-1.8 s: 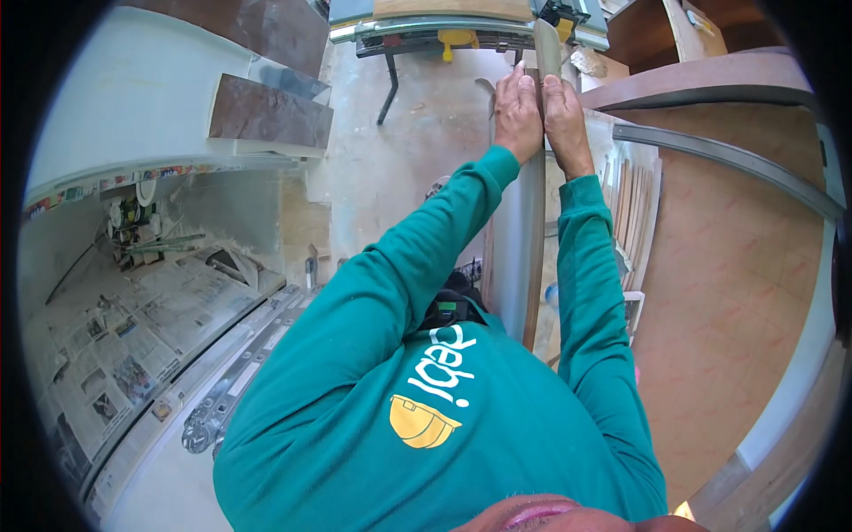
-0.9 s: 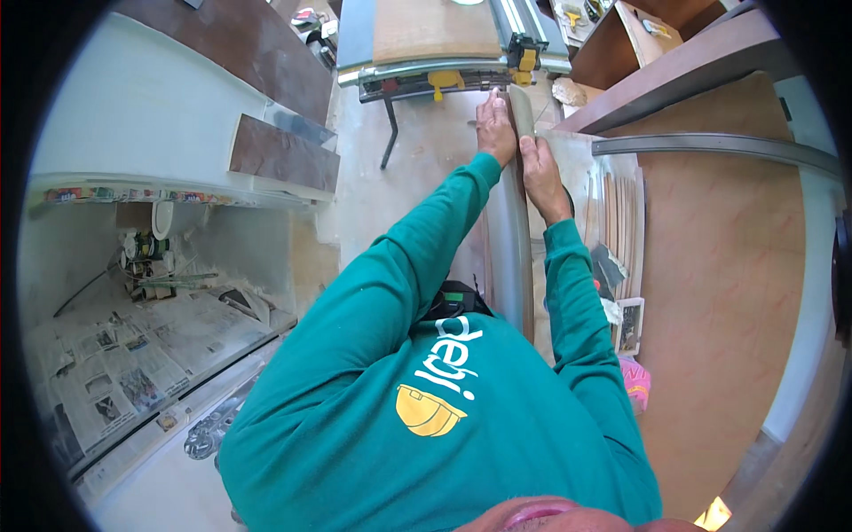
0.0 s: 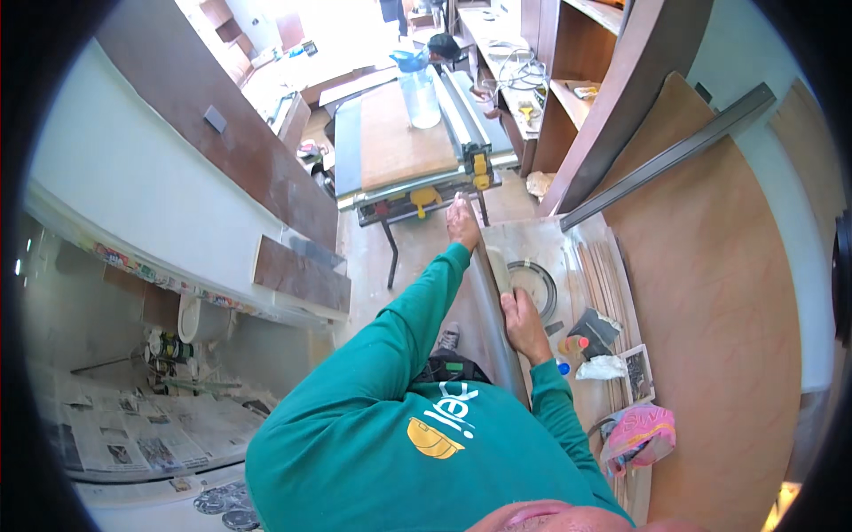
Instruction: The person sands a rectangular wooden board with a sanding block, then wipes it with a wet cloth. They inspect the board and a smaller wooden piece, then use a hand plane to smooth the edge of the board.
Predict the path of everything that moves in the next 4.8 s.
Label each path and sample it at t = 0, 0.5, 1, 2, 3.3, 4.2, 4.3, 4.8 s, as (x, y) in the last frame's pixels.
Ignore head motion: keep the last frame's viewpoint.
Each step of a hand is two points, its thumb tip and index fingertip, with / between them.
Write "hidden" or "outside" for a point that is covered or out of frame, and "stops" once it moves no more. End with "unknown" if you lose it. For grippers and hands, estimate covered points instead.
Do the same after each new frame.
long brown laminated board: (493, 319) (491, 321) (507, 325) (499, 339) (520, 428) (560, 469) (563, 471) (557, 452)
wooden hand plane: (502, 279) (538, 330) (548, 349) (543, 356) (500, 360) (588, 393) (589, 393) (578, 390)
knife with wooden handle: hidden hidden hidden hidden (562, 431) (554, 443) (560, 442) (581, 417)
left hand: (464, 205)/(458, 196) (474, 208)/(453, 201) (499, 242)/(475, 224) (492, 258)/(469, 238) (487, 302)/(500, 298) (510, 431)/(520, 441) (514, 426)/(524, 435) (540, 439)/(545, 443)
right hand: (507, 296)/(511, 292) (520, 351)/(526, 344) (516, 378)/(544, 353) (516, 381)/(541, 354) (477, 393)/(503, 374) (559, 400)/(585, 395) (561, 402)/(584, 396) (549, 402)/(570, 393)

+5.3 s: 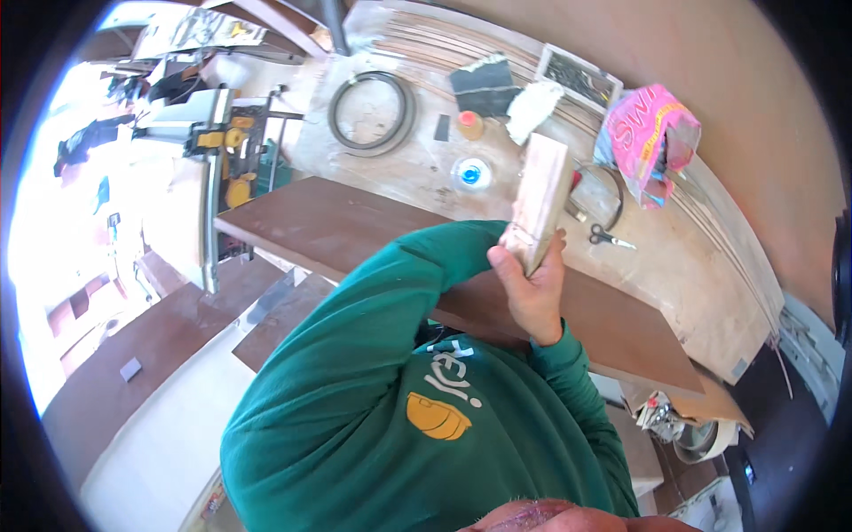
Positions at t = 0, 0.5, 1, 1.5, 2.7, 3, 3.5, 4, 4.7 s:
long brown laminated board: (473, 293) (460, 278) (459, 275) (391, 243) (394, 215) (401, 209) (414, 186) (396, 170) (397, 182)
wooden hand plane: (538, 202) (557, 191) (534, 195) (446, 217) (479, 225) (477, 211) (336, 132) (255, 125) (254, 171)
left hand: (550, 260)/(552, 252) (441, 204)/(434, 165) (429, 202)/(429, 195) (282, 293)/(270, 277) (274, 148)/(274, 150) (264, 139)/(274, 136) (293, 139)/(280, 130) (270, 134)/(300, 114) (297, 126)/(287, 120)
right hand: (493, 249)/(513, 222) (514, 226)/(533, 190) (498, 240)/(510, 221) (438, 273)/(450, 229) (503, 264)/(494, 219) (497, 252)/(491, 204) (359, 162)/(368, 133) (272, 134)/(265, 111) (267, 157)/(244, 150)

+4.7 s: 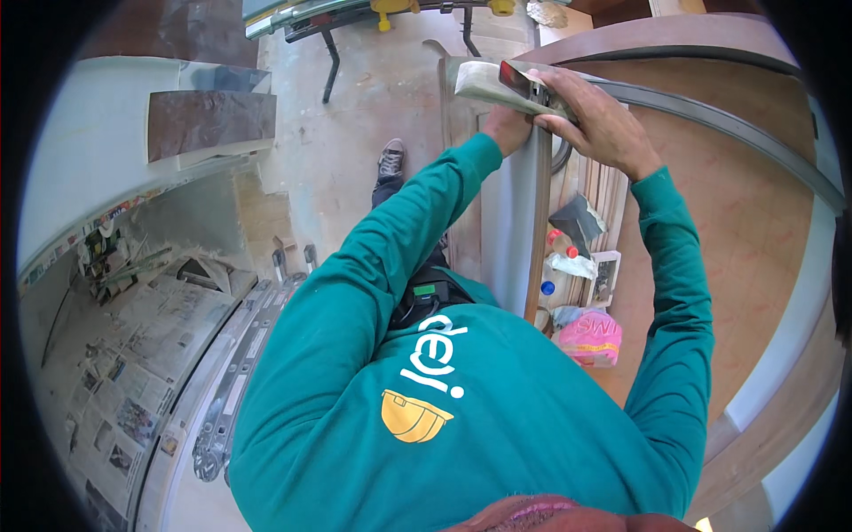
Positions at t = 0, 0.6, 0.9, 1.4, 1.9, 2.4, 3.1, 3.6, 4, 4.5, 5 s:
long brown laminated board: (519, 233) (513, 228) (517, 229) (518, 224) (513, 218) (504, 223) (506, 218) (500, 203) (480, 216) (499, 306) (483, 257)
wooden hand plane: (513, 90) (509, 93) (502, 93) (518, 100) (614, 140) (596, 212) (570, 221) (566, 217) (544, 213) (529, 209) (508, 143)
left hand: (539, 103)/(542, 87) (526, 104)/(529, 89) (531, 99)/(535, 94) (522, 87)/(531, 94) (529, 108)/(532, 108) (518, 72)/(522, 90) (524, 81)/(512, 72) (523, 70)/(505, 71) (489, 79)/(487, 73) (462, 115)/(483, 95) (477, 99)/(479, 78)
right hand: (541, 119)/(539, 75) (545, 118)/(542, 74) (536, 119)/(529, 77) (560, 121)/(552, 77) (615, 159)/(598, 159) (592, 230)/(574, 213) (566, 237)/(548, 235) (560, 231)/(542, 227) (537, 233)/(516, 225) (525, 232)/(504, 220) (514, 170)/(509, 157)

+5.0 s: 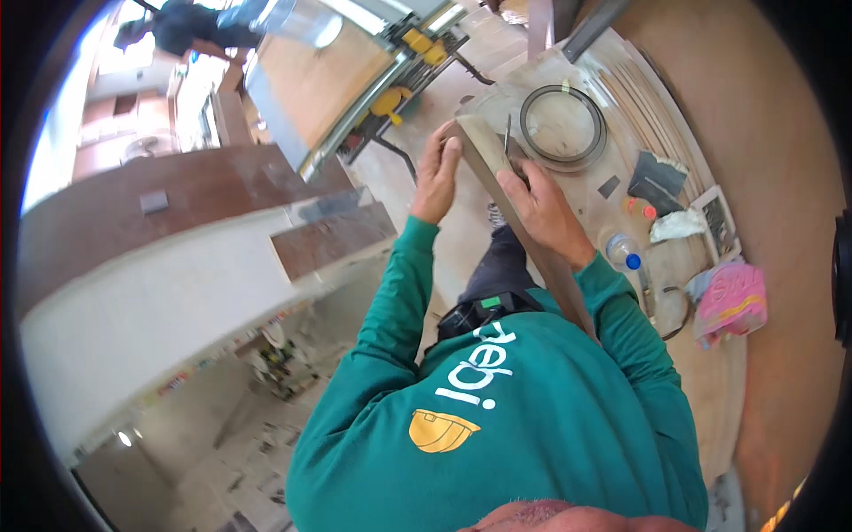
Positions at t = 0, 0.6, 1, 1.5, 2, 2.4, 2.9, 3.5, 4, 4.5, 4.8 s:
long brown laminated board: (546, 259) (563, 226) (564, 223) (568, 230) (573, 229) (572, 229) (577, 231) (560, 245) (576, 251) (576, 240) (579, 235)
wooden hand plane: (493, 156) (474, 74) (471, 71) (499, 91) (482, 68) (486, 73) (523, 102) (578, 139) (525, 142) (476, 75) (472, 69)
left hand: (452, 140)/(451, 122) (488, 112)/(482, 102) (489, 107)/(482, 99) (485, 105)/(482, 96) (493, 100)/(488, 91) (489, 100)/(485, 90) (483, 99)/(480, 90) (452, 115)/(456, 110) (458, 107)/(467, 102) (480, 102)/(480, 93) (480, 97)/(477, 88)
right hand: (503, 174)/(511, 164) (479, 84)/(488, 95) (476, 79)/(482, 89) (504, 101)/(508, 107) (483, 75)/(487, 85) (491, 84)/(496, 92) (527, 109)/(524, 116) (580, 154)/(573, 162) (536, 167)/(541, 171) (488, 87)/(498, 97) (483, 82)/(492, 96)

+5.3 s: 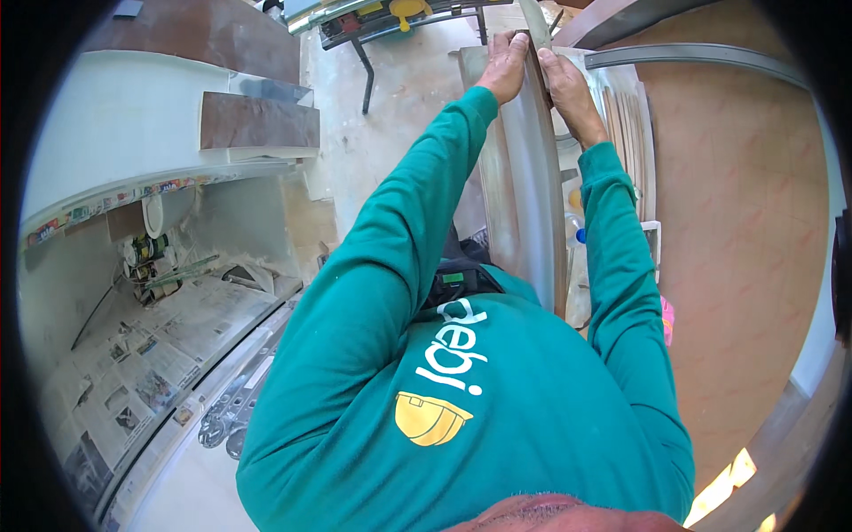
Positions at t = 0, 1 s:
wooden hand plane: (538, 37) (546, 94)
right hand: (542, 50)/(533, 65) (551, 109)/(551, 125)

